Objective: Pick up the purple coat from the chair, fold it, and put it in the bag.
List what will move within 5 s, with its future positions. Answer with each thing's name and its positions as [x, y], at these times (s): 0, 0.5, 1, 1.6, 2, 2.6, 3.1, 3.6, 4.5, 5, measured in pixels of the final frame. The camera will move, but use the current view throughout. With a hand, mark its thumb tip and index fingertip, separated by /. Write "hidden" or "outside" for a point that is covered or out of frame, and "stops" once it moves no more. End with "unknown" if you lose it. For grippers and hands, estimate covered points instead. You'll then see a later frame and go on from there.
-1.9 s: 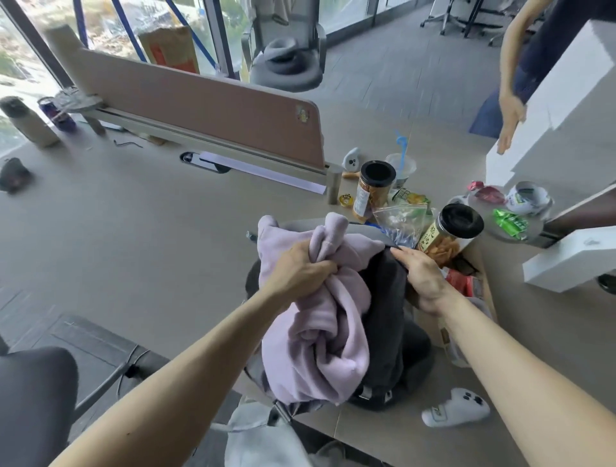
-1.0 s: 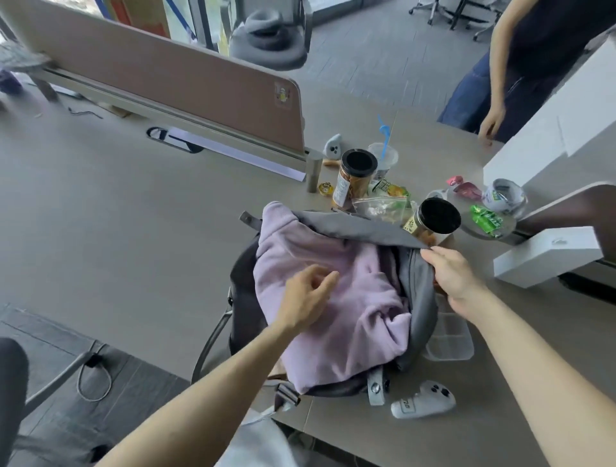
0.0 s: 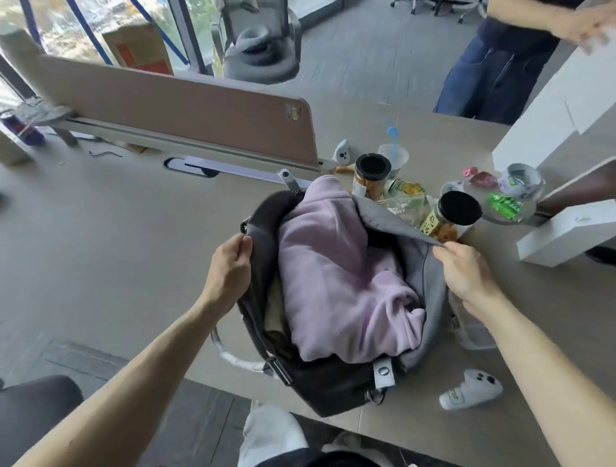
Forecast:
purple coat: [339, 279] [339, 279] [324, 273] [333, 277] [329, 280] [335, 271] [334, 275] [331, 291] [313, 309] hidden
grey duffel bag: [342, 299] [312, 296] [301, 297] [305, 299] [308, 297] [285, 288] [288, 287] [305, 307] [288, 330] hidden
left hand: [245, 241]/[241, 259] [229, 214]/[220, 231] [238, 229]/[237, 236] [216, 244]/[209, 232] [247, 320]/[241, 304] [245, 293]/[221, 268] [269, 241]/[242, 238] [311, 271]/[321, 240] [162, 283]/[159, 253] outside
right hand: [436, 250]/[447, 269] [417, 270]/[420, 290] [257, 285]/[275, 250] [273, 290]/[283, 259] [270, 293]/[279, 259] [283, 257]/[296, 225] [281, 256]/[301, 234] [368, 224]/[372, 226] [249, 225]/[260, 233] outside

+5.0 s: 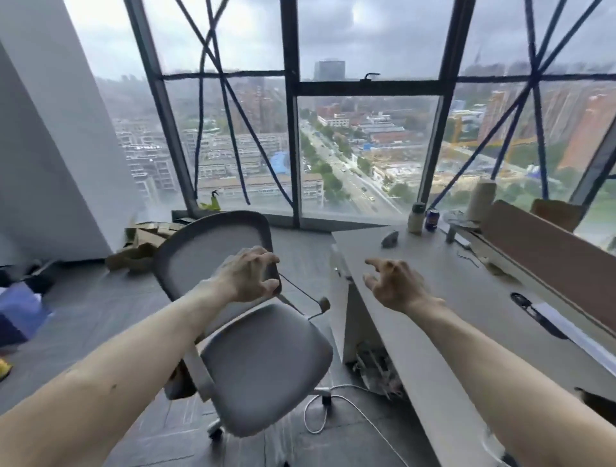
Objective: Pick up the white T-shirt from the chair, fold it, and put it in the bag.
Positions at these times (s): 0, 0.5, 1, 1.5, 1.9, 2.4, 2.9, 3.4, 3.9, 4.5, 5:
left hand: [279, 281]/[278, 259] [63, 236]/[63, 218] [52, 193]/[51, 183] [104, 159]/[106, 151] [169, 136]/[173, 130] [257, 135]/[262, 131] [318, 132]/[324, 129] [385, 133]/[393, 131] [448, 137]/[456, 135] [516, 142]/[525, 141] [574, 153]/[586, 152]
right hand: [365, 272]/[365, 256] [134, 225]/[142, 210] [97, 190]/[104, 178] [131, 164]/[138, 156] [188, 144]/[196, 140] [270, 142]/[279, 139] [327, 139]/[336, 138] [391, 142]/[401, 142] [460, 144]/[469, 145] [525, 151]/[533, 153] [588, 165]/[598, 168]

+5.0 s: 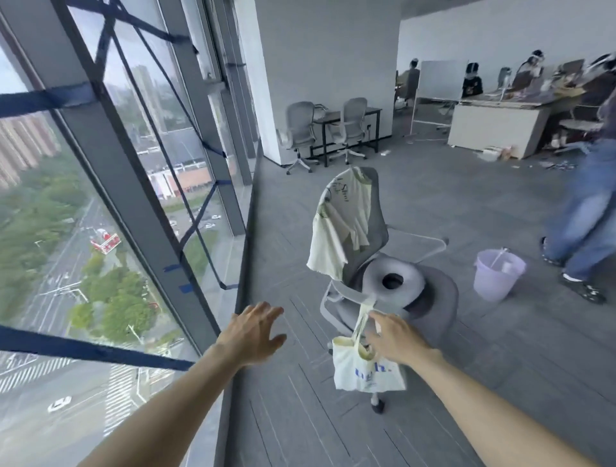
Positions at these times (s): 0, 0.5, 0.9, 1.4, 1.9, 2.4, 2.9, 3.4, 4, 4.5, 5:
white T-shirt with green trim: [339, 223] [339, 223] [339, 223] [339, 223] [342, 219] [336, 217] [317, 201] [398, 246] hidden hidden hidden
left hand: [287, 332]/[282, 303] [313, 235]/[310, 223] [331, 181]/[331, 180] [346, 182]/[348, 182] [348, 190]/[352, 189] [336, 183]/[333, 187] [334, 162]/[338, 168] [423, 189]/[430, 162] unknown
right hand: [368, 329]/[369, 313] [361, 256]/[365, 253] [357, 225]/[363, 226] [342, 186]/[347, 186] [331, 186]/[342, 187] [318, 191]/[328, 188] [331, 160]/[334, 166] [456, 182]/[446, 172] unknown

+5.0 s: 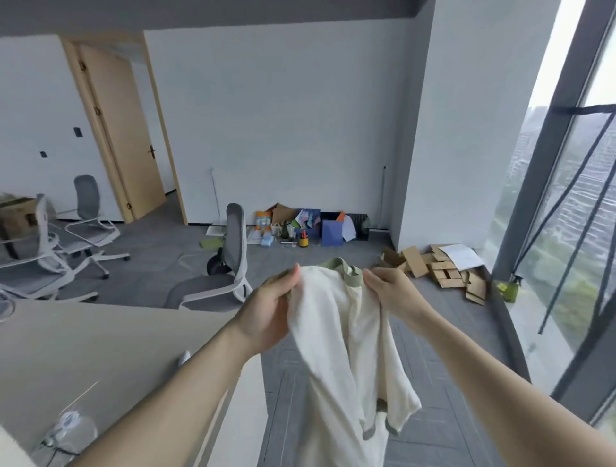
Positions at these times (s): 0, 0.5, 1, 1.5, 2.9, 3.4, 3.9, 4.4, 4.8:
white T-shirt with green trim: [346, 361] [304, 265] [289, 212] [282, 196] [153, 247] [132, 273] [101, 321] [108, 342] [118, 347]
left hand: [300, 267]/[325, 277] [296, 202]/[306, 209] [283, 177]/[286, 178] [261, 192]/[251, 187] [119, 261]/[123, 273] [92, 288]/[106, 301] [51, 360]/[62, 368] [76, 383]/[66, 402] [139, 343]/[128, 360]
right hand: [364, 271]/[376, 293] [303, 216]/[301, 211] [287, 170]/[293, 178] [267, 155]/[272, 164] [107, 207]/[122, 207] [49, 243]/[65, 243] outside [11, 363]/[3, 372] [101, 337]/[87, 346]

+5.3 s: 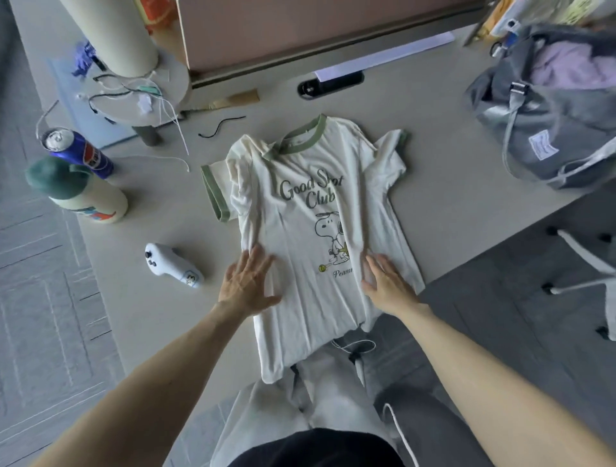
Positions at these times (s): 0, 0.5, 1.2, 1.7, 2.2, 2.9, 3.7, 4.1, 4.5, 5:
white T-shirt with green trim: [316, 236] [325, 242] [378, 220] [374, 220] [371, 215] [377, 197] [371, 196] [370, 187] [377, 185] [388, 170]
left hand: [282, 297]/[272, 249] [283, 301]/[271, 249] [362, 283]/[333, 237] [354, 275]/[327, 226] [319, 184]/[298, 179] [281, 126]/[278, 132] [369, 118]/[357, 98] [398, 100]/[390, 81] [423, 113]/[404, 90] [432, 56]/[419, 78]
right hand: [363, 278]/[368, 253] [395, 277]/[402, 253] [450, 233]/[441, 208] [433, 226]/[432, 200] [411, 150]/[425, 160] [425, 103]/[433, 101] [433, 91]/[438, 94] [429, 92]/[439, 93] [438, 101]/[448, 104] [445, 90]/[437, 86]

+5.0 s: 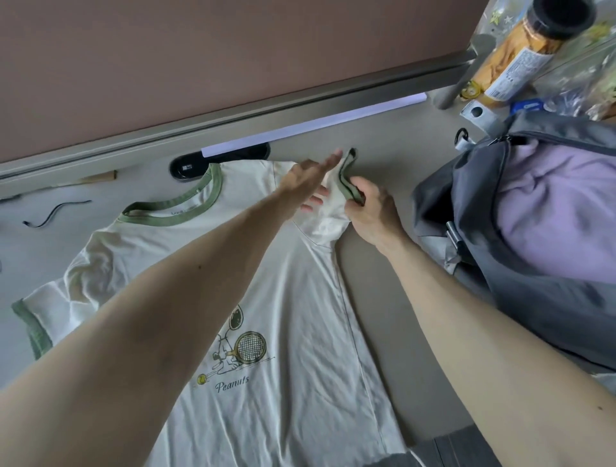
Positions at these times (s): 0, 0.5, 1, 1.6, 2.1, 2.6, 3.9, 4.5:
white T-shirt with green trim: [241, 318] [230, 326] [219, 335] [231, 329] [200, 342] [181, 347] [210, 343] [207, 345]
left hand: [338, 153]/[329, 174] [253, 194]/[248, 205] [180, 235]/[173, 221] [32, 312]/[9, 308] outside outside [105, 262]/[91, 267] [113, 302]/[107, 281]
right hand: [355, 205]/[341, 198] [274, 259]/[268, 241] [250, 283]/[249, 260] [106, 379]/[96, 350] [74, 382]/[63, 347] [52, 348]/[27, 310] [149, 329]/[174, 324] [178, 342]/[185, 327]

